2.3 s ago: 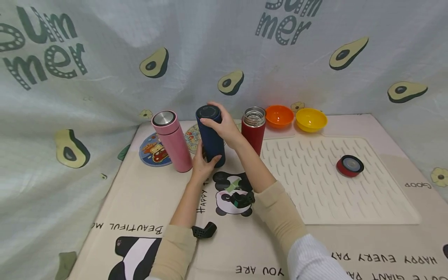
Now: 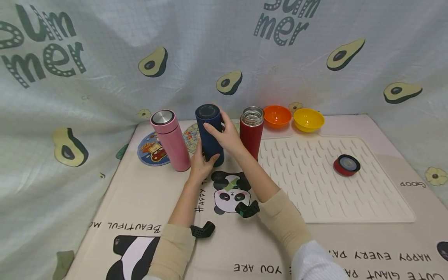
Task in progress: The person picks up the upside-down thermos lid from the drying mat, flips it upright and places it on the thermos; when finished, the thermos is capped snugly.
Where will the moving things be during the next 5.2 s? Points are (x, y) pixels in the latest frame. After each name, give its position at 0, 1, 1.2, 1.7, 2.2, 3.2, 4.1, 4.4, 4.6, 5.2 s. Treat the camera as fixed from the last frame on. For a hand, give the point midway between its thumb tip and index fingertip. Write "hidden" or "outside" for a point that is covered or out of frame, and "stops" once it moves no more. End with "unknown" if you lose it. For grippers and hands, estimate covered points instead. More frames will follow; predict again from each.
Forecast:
red thermos lid with steel top: (346, 165) (346, 165) (346, 165) (348, 165) (340, 160) (256, 174) (253, 172) (258, 175) (258, 182) (263, 170)
left hand: (208, 143) (208, 156) (207, 161) (211, 166) (224, 169) (244, 173) (243, 170) (246, 171) (246, 173) (242, 162)
right hand: (208, 116) (297, 145) (327, 144) (348, 160) (336, 158) (250, 173) (251, 169) (250, 170) (248, 175) (253, 169)

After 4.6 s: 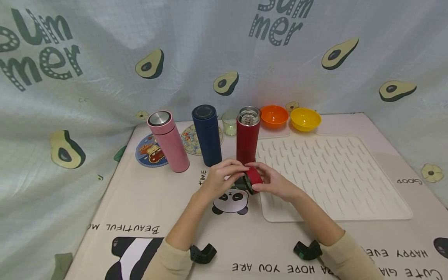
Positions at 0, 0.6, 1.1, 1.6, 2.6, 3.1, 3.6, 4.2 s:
red thermos lid with steel top: (253, 180) (257, 168) (271, 137) (251, 110) (247, 111) stops
left hand: (243, 173) (239, 161) (239, 143) (241, 147) unknown
right hand: (245, 174) (250, 168) (264, 136) (248, 109) (241, 111) stops

